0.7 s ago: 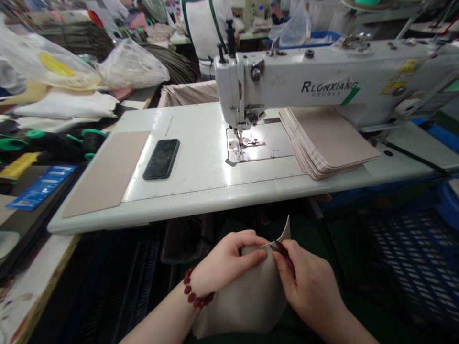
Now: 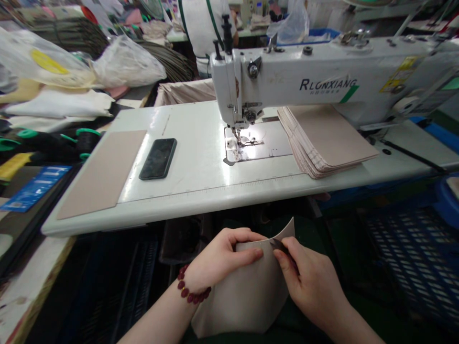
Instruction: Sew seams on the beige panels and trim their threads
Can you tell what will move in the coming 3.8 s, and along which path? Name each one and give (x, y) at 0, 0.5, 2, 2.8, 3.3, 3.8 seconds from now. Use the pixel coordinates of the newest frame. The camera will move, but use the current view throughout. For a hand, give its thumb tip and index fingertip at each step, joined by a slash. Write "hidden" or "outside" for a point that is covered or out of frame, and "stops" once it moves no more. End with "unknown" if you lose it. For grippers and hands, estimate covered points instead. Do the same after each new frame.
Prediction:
thread snips: (280, 247) (280, 248) (279, 247) (282, 244) (276, 246) (270, 246)

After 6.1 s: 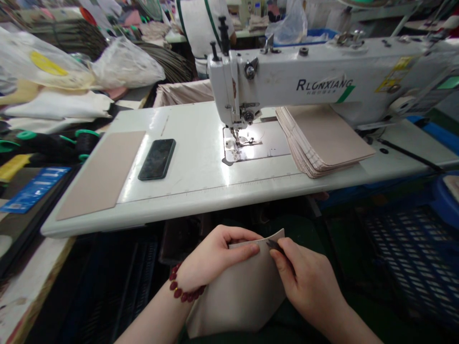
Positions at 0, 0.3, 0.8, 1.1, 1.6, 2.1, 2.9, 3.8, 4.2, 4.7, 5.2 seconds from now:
beige panel: (239, 290) (239, 290) (236, 295) (243, 292) (243, 292) (243, 294) (244, 292) (246, 293) stops
left hand: (260, 246)/(267, 244) (261, 248)/(267, 244) (263, 253)/(267, 254) (265, 250)/(270, 244) (265, 250)/(271, 245) (270, 250)/(272, 253) (266, 249)/(272, 248) (270, 253)/(274, 249) (270, 253)/(275, 254) (271, 254)/(275, 257) (269, 253)/(272, 262)
right hand: (277, 255)/(278, 260) (276, 253)/(277, 259) (272, 254)/(273, 264) (280, 251)/(278, 253) (279, 253)/(280, 259) (278, 251)/(279, 259) (280, 253)/(282, 259) (283, 253)/(286, 260) (280, 254)/(282, 261) (279, 254)/(283, 267) (282, 254)/(286, 264)

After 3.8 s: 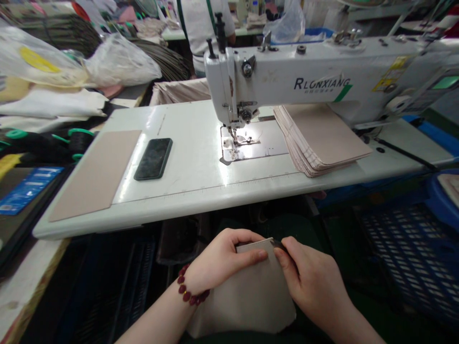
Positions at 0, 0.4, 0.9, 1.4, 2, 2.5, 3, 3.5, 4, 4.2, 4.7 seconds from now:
beige panel: (243, 293) (242, 295) (243, 296) (244, 295) (245, 299) (231, 301) outside outside (231, 309) (226, 302) (228, 292)
thread snips: (280, 245) (278, 246) (274, 246) (279, 246) (298, 232) (278, 272) hidden (301, 308) (300, 262) (300, 255) (289, 244)
left hand: (268, 252)/(271, 248) (268, 252)/(273, 254) (268, 253)/(272, 257) (267, 253)/(270, 261) (269, 257)/(270, 266) (240, 264)/(254, 233) (172, 330)/(177, 316) (197, 276)/(201, 281) (240, 237)/(243, 241) (249, 236)/(252, 242) (253, 234)/(257, 237)
right hand: (281, 253)/(284, 259) (278, 254)/(280, 260) (277, 253)/(280, 266) (279, 253)/(284, 263) (294, 241)/(292, 249) (250, 274)/(251, 260) unknown

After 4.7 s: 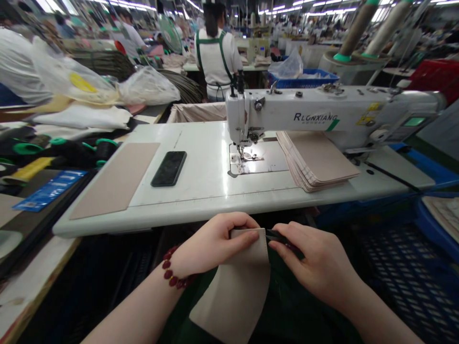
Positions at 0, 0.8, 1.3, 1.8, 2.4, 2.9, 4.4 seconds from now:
beige panel: (237, 281) (254, 268) (218, 213) (217, 213) (246, 236) (256, 240) (251, 258)
thread snips: (288, 245) (320, 244) (374, 261) (333, 244) (275, 221) (282, 225) (294, 223)
left hand: (259, 233)/(262, 238) (256, 223)/(255, 232) (195, 169)/(195, 174) (197, 168)/(196, 172) (254, 215)/(250, 224) (260, 222)/(256, 233) (260, 230)/(254, 243)
right hand: (277, 245)/(273, 232) (314, 247)/(301, 246) (346, 247)/(347, 250) unknown

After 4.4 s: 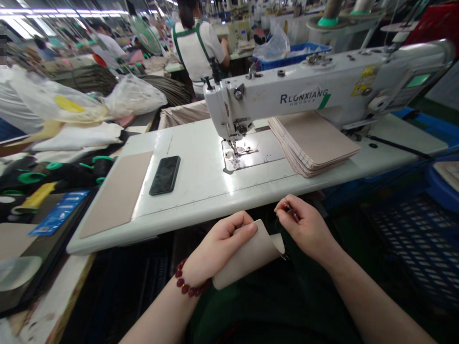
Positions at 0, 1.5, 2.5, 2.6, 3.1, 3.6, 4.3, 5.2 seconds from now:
beige panel: (250, 254) (241, 253) (235, 251) (234, 250) (232, 250) (229, 251) (228, 251) (219, 248)
thread snips: (292, 212) (287, 229) (298, 222) (289, 226) (284, 228) (285, 223) (280, 227) (273, 227)
left hand: (256, 225)/(253, 239) (231, 212)/(232, 221) (220, 211)/(220, 215) (220, 211)/(220, 216) (215, 213)/(217, 214) (210, 213)/(210, 212) (209, 214)/(209, 213) (197, 211)/(198, 212)
right hand: (277, 213)/(279, 220) (278, 225)/(278, 223) (284, 220)/(283, 222) (279, 224)/(279, 223) (275, 226)/(275, 224) (276, 222)/(275, 224) (271, 226)/(270, 223) (264, 232)/(263, 224)

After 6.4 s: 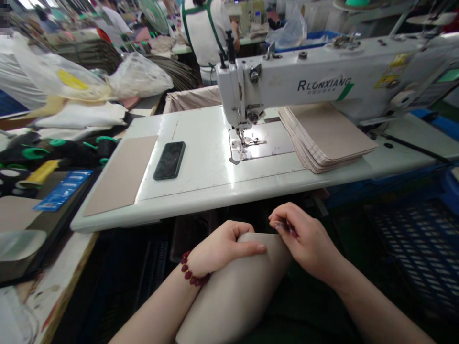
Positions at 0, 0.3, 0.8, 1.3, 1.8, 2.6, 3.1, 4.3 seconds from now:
beige panel: (237, 289) (237, 288) (240, 290) (242, 289) (241, 289) (245, 287) (247, 284) (248, 282)
thread snips: (288, 227) (288, 237) (296, 229) (310, 227) (299, 237) (308, 229) (311, 234) (317, 234)
left hand: (267, 249)/(255, 253) (267, 248)/(258, 252) (266, 249)/(260, 254) (265, 246)/(269, 244) (264, 246)/(271, 242) stops
right hand: (277, 227)/(273, 226) (281, 236)/(278, 233) (285, 230)/(282, 229) (292, 226)/(291, 226) (288, 236)/(286, 230) (294, 229)/(293, 223) (300, 232)/(298, 229) (302, 231)/(301, 227)

